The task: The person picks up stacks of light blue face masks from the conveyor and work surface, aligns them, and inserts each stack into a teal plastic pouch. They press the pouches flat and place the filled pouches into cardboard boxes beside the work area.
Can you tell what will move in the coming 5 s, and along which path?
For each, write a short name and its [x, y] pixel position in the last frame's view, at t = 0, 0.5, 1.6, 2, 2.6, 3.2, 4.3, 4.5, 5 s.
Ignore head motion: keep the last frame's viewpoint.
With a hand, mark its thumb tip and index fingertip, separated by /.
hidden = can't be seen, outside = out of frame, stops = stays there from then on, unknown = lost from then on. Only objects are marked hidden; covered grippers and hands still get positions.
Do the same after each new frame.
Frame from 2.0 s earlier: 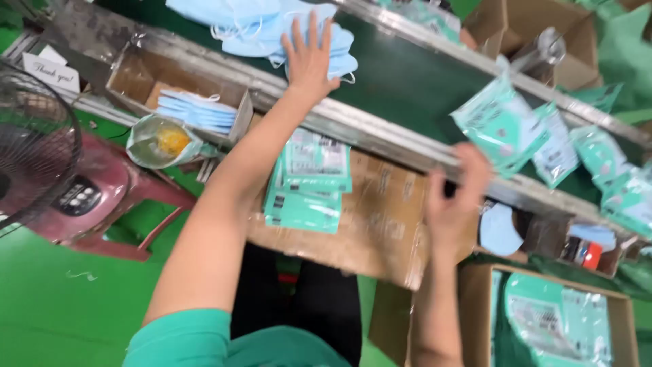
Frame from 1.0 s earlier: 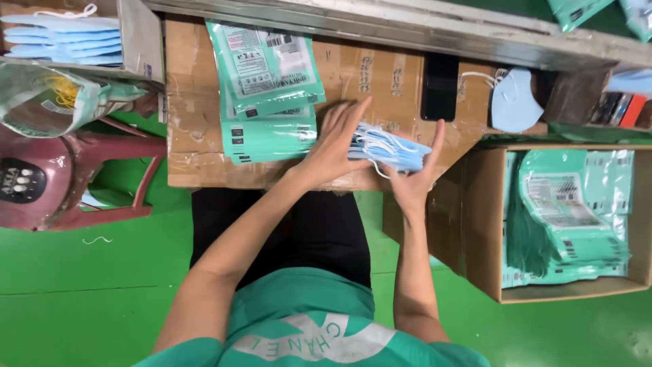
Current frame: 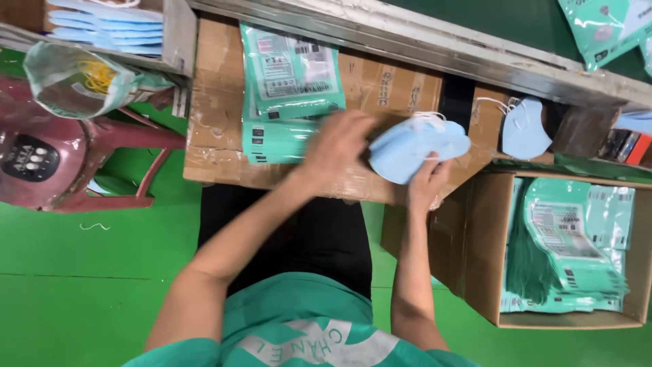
stack of light blue face masks: [416, 149] [353, 132] [239, 143] [406, 147] [338, 130] [352, 160] [326, 131] [332, 148] [351, 198]
teal plastic pouch: [295, 69] [295, 69] [295, 69] [295, 69] [296, 83] [349, 99] [326, 130] [303, 169] [344, 193]
left hand: [359, 148]/[363, 119] [337, 148]/[333, 124] [234, 169]/[219, 146] [318, 120]/[319, 112] [313, 120]/[321, 107] [340, 160]/[342, 152] [346, 207]/[347, 197] [335, 185]/[336, 169] [309, 170]/[307, 161]
right hand: [429, 154]/[435, 143] [381, 120]/[378, 108] [276, 141]/[260, 106] [415, 159]/[422, 148] [354, 117]/[361, 106] [359, 141]/[366, 130] [359, 152]/[364, 149] [348, 180]/[355, 166] [401, 156]/[403, 160]

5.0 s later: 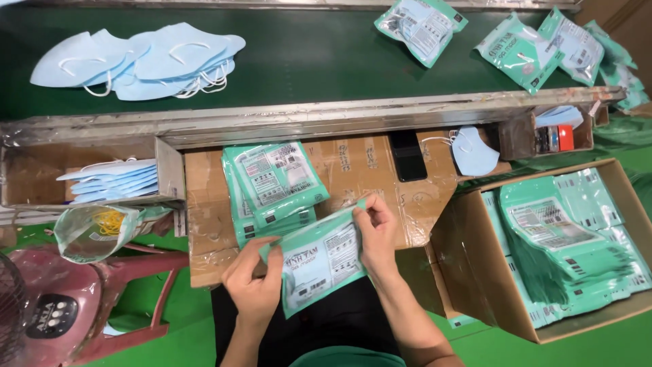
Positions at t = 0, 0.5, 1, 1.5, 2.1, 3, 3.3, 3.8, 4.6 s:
stack of light blue face masks: [321, 260] [308, 264] hidden hidden hidden hidden hidden hidden hidden
stack of light blue face masks: [178, 63] [178, 63] [133, 43] [348, 170] [361, 209] [305, 226] [295, 229] [272, 235] [361, 229]
teal plastic pouch: [319, 258] [304, 259] [352, 108] stops
left hand: [276, 248]/[272, 241] [287, 254]/[284, 246] [175, 68]/[150, 19] [335, 169]/[345, 155] [352, 236]/[334, 185] [289, 232]/[305, 224] [277, 234]/[292, 222] [260, 239]/[274, 227] [338, 235]/[330, 217]
right hand: [353, 210]/[356, 213] [318, 237]/[319, 231] [315, 137]/[314, 112] [340, 187]/[357, 136] [349, 227]/[369, 185] [328, 235]/[326, 226] [322, 241]/[319, 227] [296, 236]/[287, 235] [360, 234]/[369, 208]

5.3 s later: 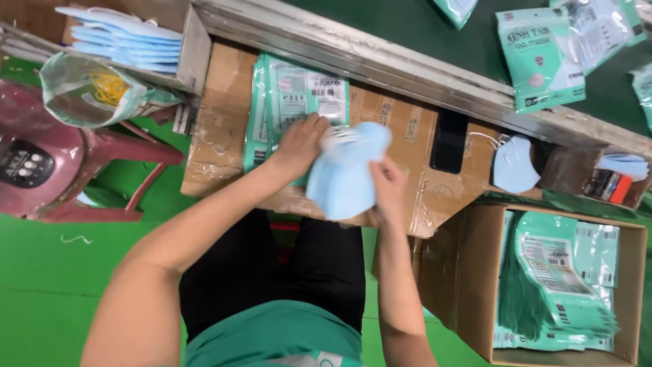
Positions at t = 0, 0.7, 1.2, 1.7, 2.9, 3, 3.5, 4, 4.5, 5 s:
stack of light blue face masks: [346, 171] [352, 180] [336, 162] [333, 155] [343, 222] [343, 210] hidden hidden hidden hidden
stack of light blue face masks: hidden hidden hidden hidden outside outside outside [431, 183] [405, 189] [400, 187]
teal plastic pouch: [308, 100] [348, 118] [305, 112] [337, 153] [339, 214] [345, 201] outside stops
left hand: [321, 143]/[325, 137] [338, 191]/[340, 179] [315, 167]/[313, 154] [350, 222]/[353, 211] [332, 199]/[334, 191] [333, 186]/[334, 177] outside [404, 177]/[433, 159] [385, 209]/[392, 153] [387, 194]/[391, 155]
right hand: [378, 163]/[375, 157] [364, 173]/[367, 166] [359, 177]/[360, 158] [359, 176]/[363, 169] [354, 200]/[359, 194] [360, 186]/[366, 180] [407, 136]/[425, 114] [411, 183]/[430, 159] [395, 200]/[441, 170] [403, 203]/[423, 182]

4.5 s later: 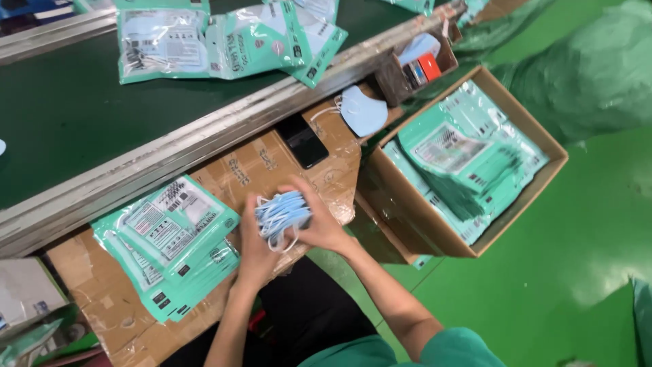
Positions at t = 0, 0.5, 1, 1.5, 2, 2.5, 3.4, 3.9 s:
stack of light blue face masks: [282, 214] [283, 212] [282, 203] [216, 246] [224, 266] [221, 249] [235, 283] [244, 305]
teal plastic pouch: [178, 222] [178, 222] [151, 243] [139, 244] [158, 243] [153, 245] [175, 311] [206, 327]
left hand: [291, 236]/[250, 196] [283, 222]/[255, 195] [190, 261]/[188, 254] [185, 252]/[183, 246] [209, 279]/[202, 277] [216, 270]/[209, 260] [194, 299]/[187, 290] [203, 313]/[194, 308]
right hand: [285, 228]/[294, 174] [300, 217]/[299, 189] [297, 193]/[291, 183] [224, 220]/[220, 208] [221, 239]/[222, 227] [231, 233]/[236, 211] [238, 265]/[235, 252] [263, 237]/[266, 238]

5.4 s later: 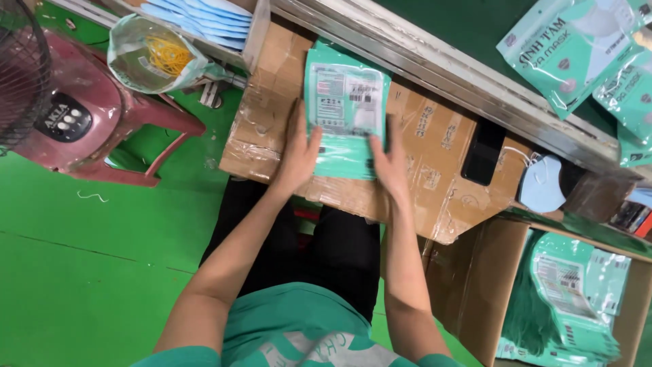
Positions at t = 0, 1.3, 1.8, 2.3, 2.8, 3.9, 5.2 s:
stack of light blue face masks: hidden [459, 117] [445, 199] [443, 193] [409, 161] [386, 183] [383, 221]
teal plastic pouch: [346, 104] [347, 110] [347, 110] [347, 110] [347, 96] [371, 115] [373, 205]
left hand: [319, 128]/[302, 99] [439, 120]/[463, 109] [422, 214]/[432, 155] [412, 194]/[421, 163] [342, 137]/[347, 132] [364, 170]/[364, 157] [356, 181]/[353, 168]
right hand: [370, 138]/[390, 115] [450, 169]/[495, 146] [424, 204]/[468, 187] [424, 208]/[445, 191] [425, 160]/[425, 146] [392, 164]/[412, 148] [431, 182]/[433, 181]

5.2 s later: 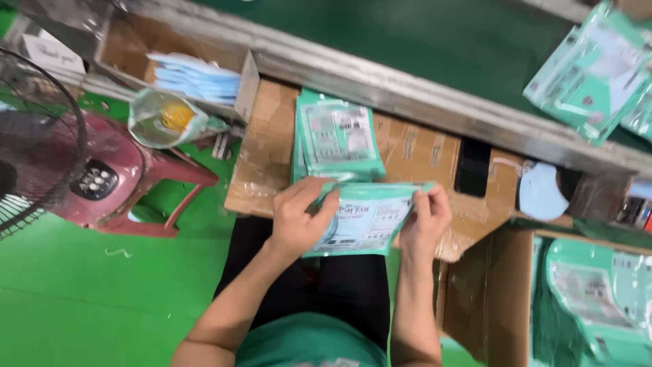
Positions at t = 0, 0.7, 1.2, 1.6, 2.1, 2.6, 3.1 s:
stack of light blue face masks: [357, 222] [382, 192] hidden hidden hidden hidden hidden
stack of light blue face masks: hidden hidden outside [443, 186] [428, 198] [428, 202] [368, 177]
teal plastic pouch: [362, 218] [392, 191] [547, 115] stops
left hand: [335, 191]/[330, 180] [365, 172]/[359, 147] outside [433, 183]/[452, 168] [411, 222]/[415, 156] [410, 207]/[409, 173] [340, 159]/[345, 156]
right hand: [416, 191]/[417, 190] [419, 169]/[420, 171] [411, 154]/[420, 138] [440, 184]/[461, 164] [418, 207]/[474, 183] [427, 214]/[440, 200] [388, 172]/[390, 162]

